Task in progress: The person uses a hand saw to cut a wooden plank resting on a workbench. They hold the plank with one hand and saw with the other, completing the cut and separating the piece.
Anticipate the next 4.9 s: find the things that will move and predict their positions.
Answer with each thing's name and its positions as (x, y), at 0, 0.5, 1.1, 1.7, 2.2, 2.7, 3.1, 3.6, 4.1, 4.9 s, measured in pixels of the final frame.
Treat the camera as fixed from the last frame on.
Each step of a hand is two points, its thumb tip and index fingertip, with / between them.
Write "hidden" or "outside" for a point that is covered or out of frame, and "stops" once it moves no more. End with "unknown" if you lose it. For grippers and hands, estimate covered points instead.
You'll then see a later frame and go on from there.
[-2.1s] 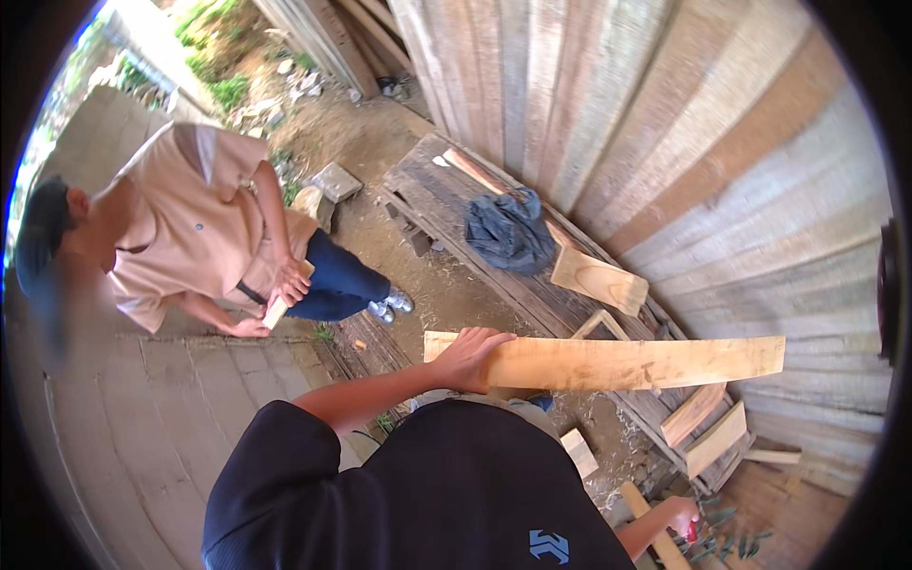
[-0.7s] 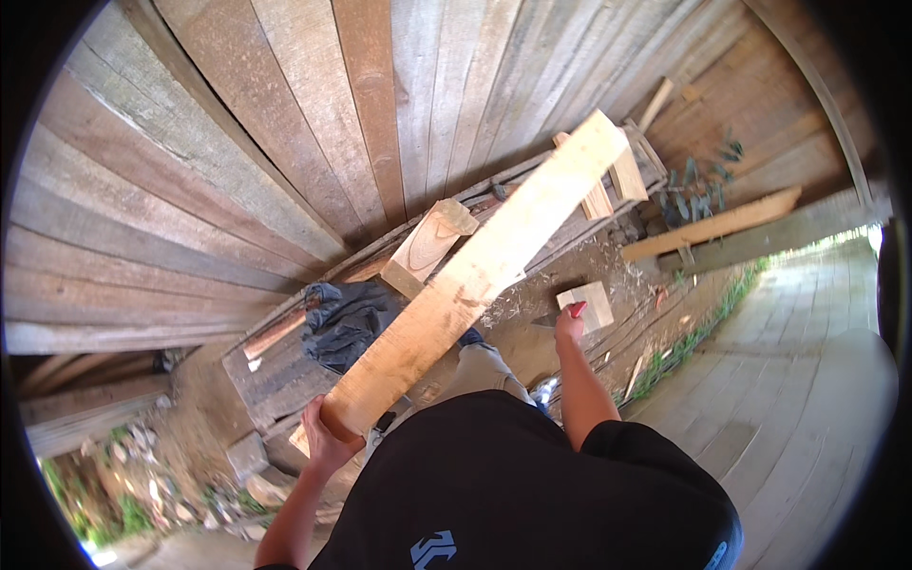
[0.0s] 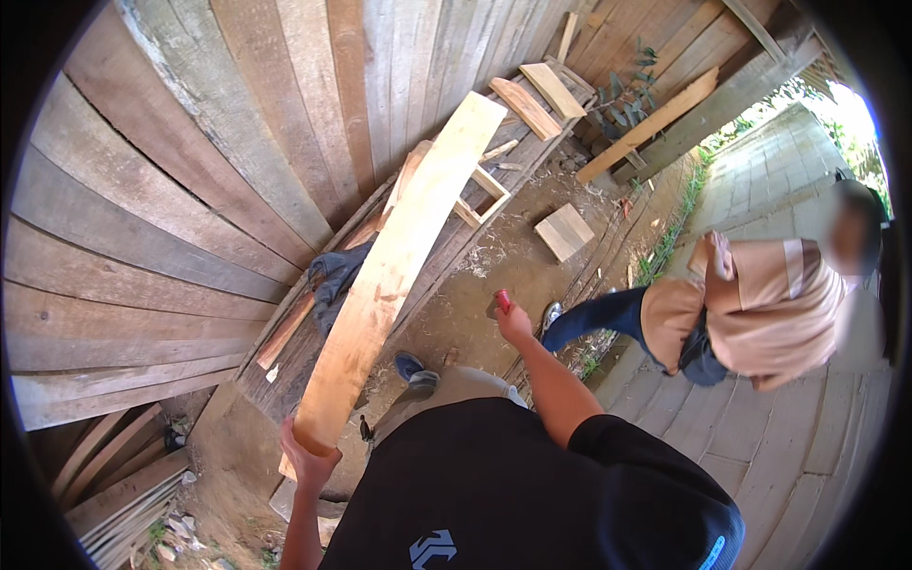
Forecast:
long light wooden plank: (388, 278) (391, 338) (365, 389) (364, 358) (360, 345) (362, 352) (368, 380) (367, 359) (355, 364) (358, 349)
red-handled hand saw: (502, 302) (491, 364) (525, 400) (476, 431) (509, 472) (512, 476) (494, 470) (503, 464) (507, 482) (502, 469)
left hand: (332, 450)/(286, 417) (343, 509)/(299, 482) (312, 520)/(281, 493) (311, 467)/(282, 437) (296, 448)/(271, 420) (299, 461)/(277, 430) (311, 488)/(290, 455) (303, 471)/(284, 440) (285, 473)/(267, 441) (297, 455)/(270, 422)
right hand: (496, 308)/(505, 307) (496, 371)/(498, 363) (519, 407)/(526, 401) (485, 442)/(497, 431) (513, 483)/(525, 474) (512, 488)/(524, 480) (502, 480)/(513, 474) (507, 479)/(518, 473) (510, 493)/(523, 484) (506, 482)/(517, 476)

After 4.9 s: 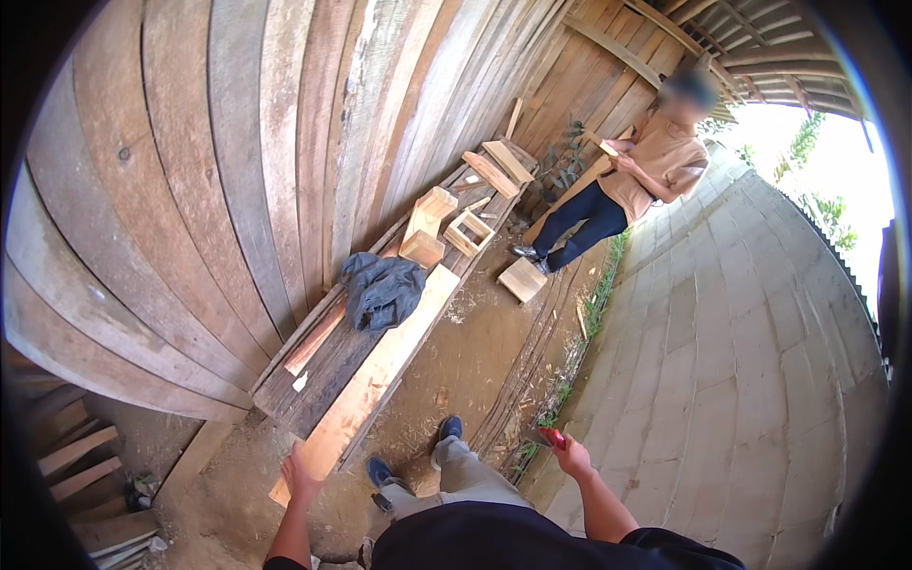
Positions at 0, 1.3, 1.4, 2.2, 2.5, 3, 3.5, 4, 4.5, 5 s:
long light wooden plank: (373, 376) (365, 387) (365, 387) (365, 387) (365, 387) (365, 387) (365, 387) (365, 387) (367, 408) (370, 419)
red-handled hand saw: (546, 437) (525, 434) (521, 434) (521, 369) (435, 371) (361, 450) (309, 487) (286, 460) (312, 479) (351, 474)
left hand: (323, 482)/(293, 442) (484, 505)/(465, 522) (482, 506)/(464, 524) (452, 561)/(443, 558) (460, 556)/(446, 542) (472, 569)/outside (453, 568)/(445, 568) (303, 502)/(296, 506) (285, 485)/(290, 487) (285, 483)/(288, 485)
right hand: (554, 446)/(560, 441) (530, 443)/(532, 439) (529, 442)/(532, 438) (569, 407)/(570, 413) (494, 421)/(496, 419) (408, 480)/(414, 470) (354, 527)/(360, 510) (336, 495)/(344, 462) (353, 513)/(360, 496) (398, 520)/(405, 503)

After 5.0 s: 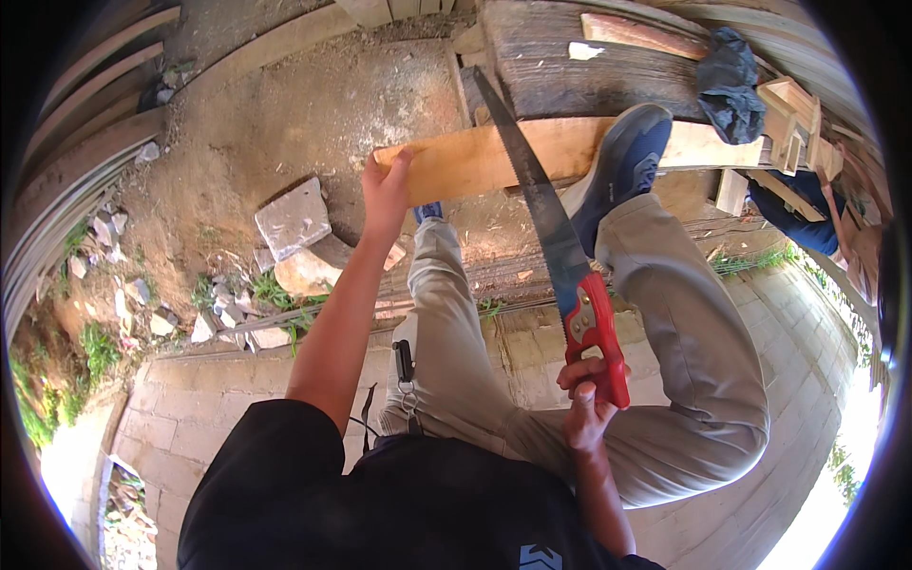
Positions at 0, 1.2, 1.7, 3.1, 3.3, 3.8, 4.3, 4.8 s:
long light wooden plank: (556, 148) (550, 153) (546, 153) (596, 114) (595, 119) (564, 128) (535, 125) (531, 129)
red-handled hand saw: (559, 242) (550, 259) (532, 269) (558, 212) (550, 220) (524, 190) (496, 203) (495, 201)
left hand: (405, 150)/(404, 152) (403, 152)/(402, 155) (403, 152)/(403, 157) (429, 114)/(429, 119) (426, 119)/(427, 120) (416, 122)/(414, 128) (399, 117)/(393, 123) (401, 117)/(396, 124)
right hand: (585, 388)/(596, 356) (579, 415)/(566, 397) (538, 393)/(546, 385) (531, 267)/(537, 247) (531, 285)/(538, 266) (534, 299)/(522, 301) (515, 300)/(501, 306) (519, 297)/(504, 302)

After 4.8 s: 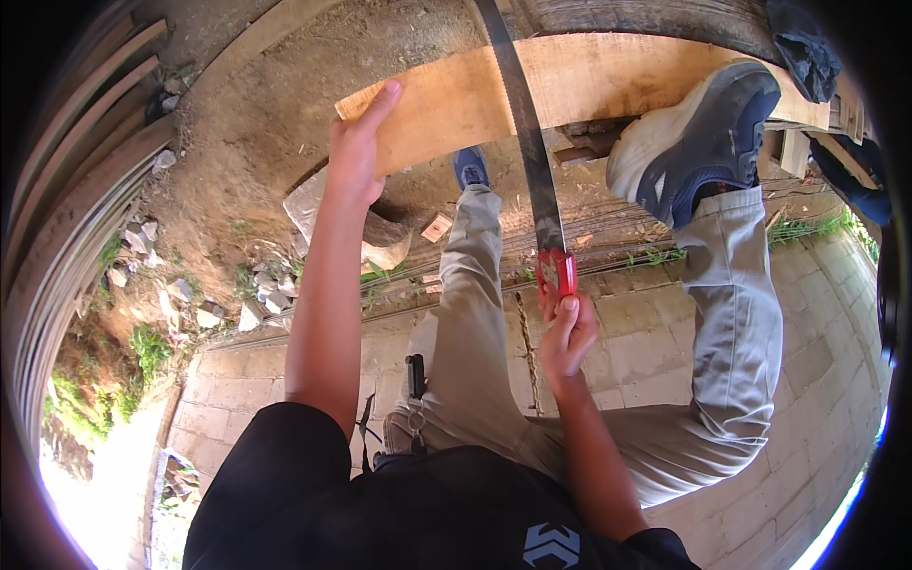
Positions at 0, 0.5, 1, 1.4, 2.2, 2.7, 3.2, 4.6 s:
long light wooden plank: (577, 78) (572, 75) (574, 70) (571, 73) (571, 78) (565, 80) (558, 78) (559, 72)
left hand: (395, 81)/(398, 90) (396, 78)/(398, 86) (395, 77)/(392, 81) (398, 79)/(398, 88) (405, 83)/(409, 97) (409, 86)/(414, 98) (408, 80)/(411, 91) (407, 74)/(407, 84)
right hand: (571, 297)/(554, 299) (571, 301)/(555, 302) (566, 303)/(553, 303) (562, 308)/(548, 314) (568, 319)/(557, 320) (567, 321)/(556, 325) (564, 326)/(552, 331) (552, 326)/(545, 328)

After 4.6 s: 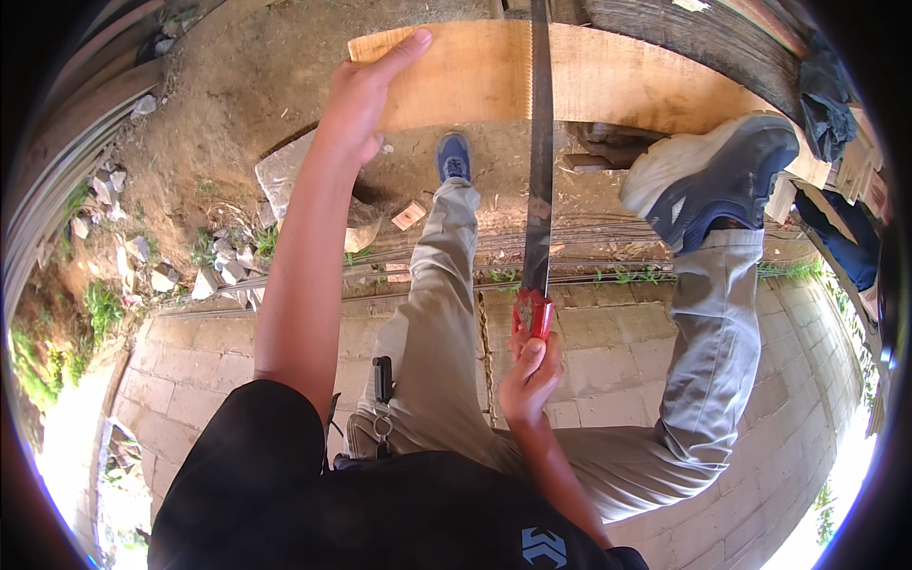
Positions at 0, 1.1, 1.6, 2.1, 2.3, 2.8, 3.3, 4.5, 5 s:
long light wooden plank: (591, 74) (593, 76) (599, 77) (598, 75) (596, 65) (593, 64) (610, 77) (590, 66) (593, 71)
red-handled hand saw: (540, 185) (543, 187) (544, 187) (548, 176) (544, 165) (546, 177) (542, 180) (543, 196) (538, 177)
right hand: (534, 337)/(522, 337) (536, 337)/(521, 343) (541, 333)/(528, 338) (548, 321)/(532, 328) (541, 315)/(524, 323) (546, 328)/(530, 336) (540, 326)/(523, 335) (548, 344)/(537, 346) (541, 315)/(532, 313)

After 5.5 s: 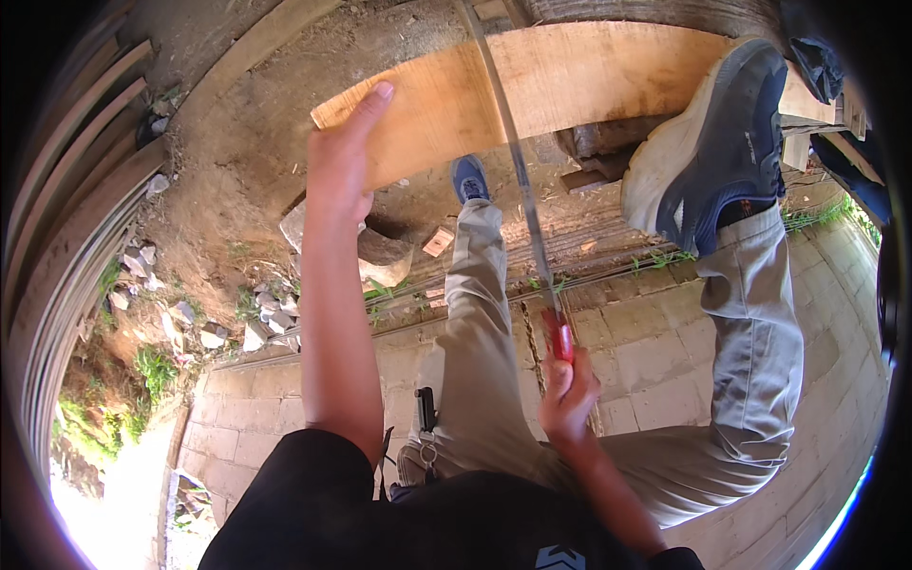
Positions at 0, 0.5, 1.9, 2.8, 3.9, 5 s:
red-handled hand saw: (530, 214) (546, 205) (530, 169) (526, 207) (546, 198) (541, 212)
right hand: (559, 357)/(556, 352) (570, 352)/(564, 352) (563, 306)/(557, 322) (546, 350)/(543, 348) (567, 325)/(566, 337) (564, 337)/(562, 346)

